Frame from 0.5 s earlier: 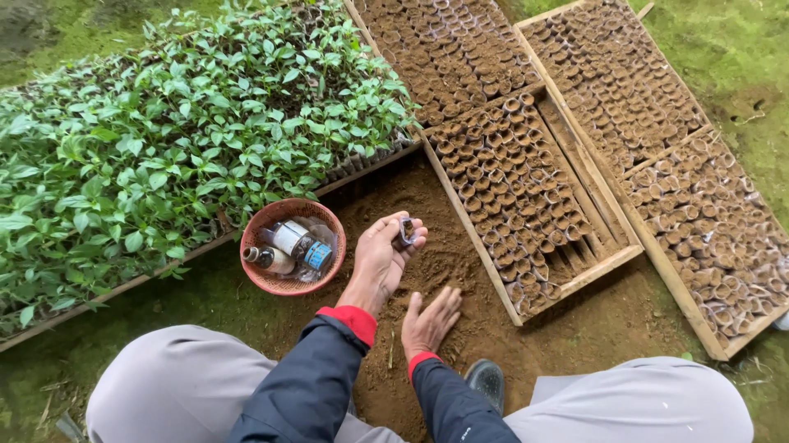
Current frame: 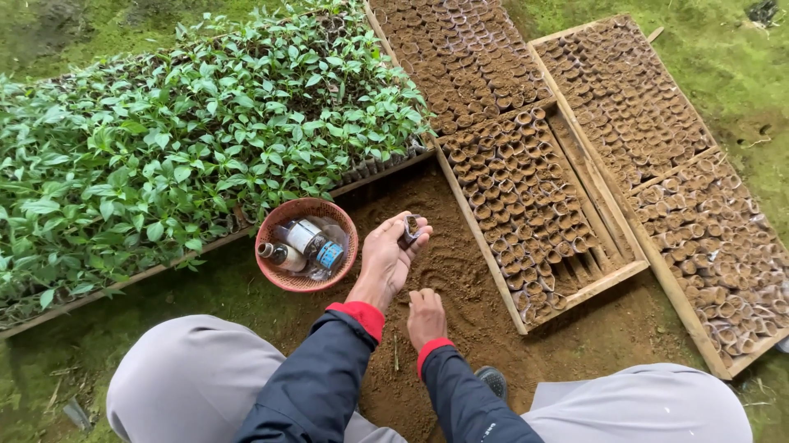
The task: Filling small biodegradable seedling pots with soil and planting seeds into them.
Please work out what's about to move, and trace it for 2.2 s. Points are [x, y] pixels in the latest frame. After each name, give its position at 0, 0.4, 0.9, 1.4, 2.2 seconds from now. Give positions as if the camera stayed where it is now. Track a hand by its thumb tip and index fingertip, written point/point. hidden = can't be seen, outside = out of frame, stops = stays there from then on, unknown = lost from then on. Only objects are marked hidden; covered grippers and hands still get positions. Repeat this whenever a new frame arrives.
small translucent seedling pot: [408, 231] [415, 233] [425, 230] stops
left hand: [398, 221]/[406, 213] [403, 221]/[409, 214] [414, 221]/[417, 215] stops
right hand: [412, 304]/[410, 294] [459, 246]/[457, 244] [452, 218]/[445, 212] [449, 216]/[442, 205] [454, 213]/[448, 204]

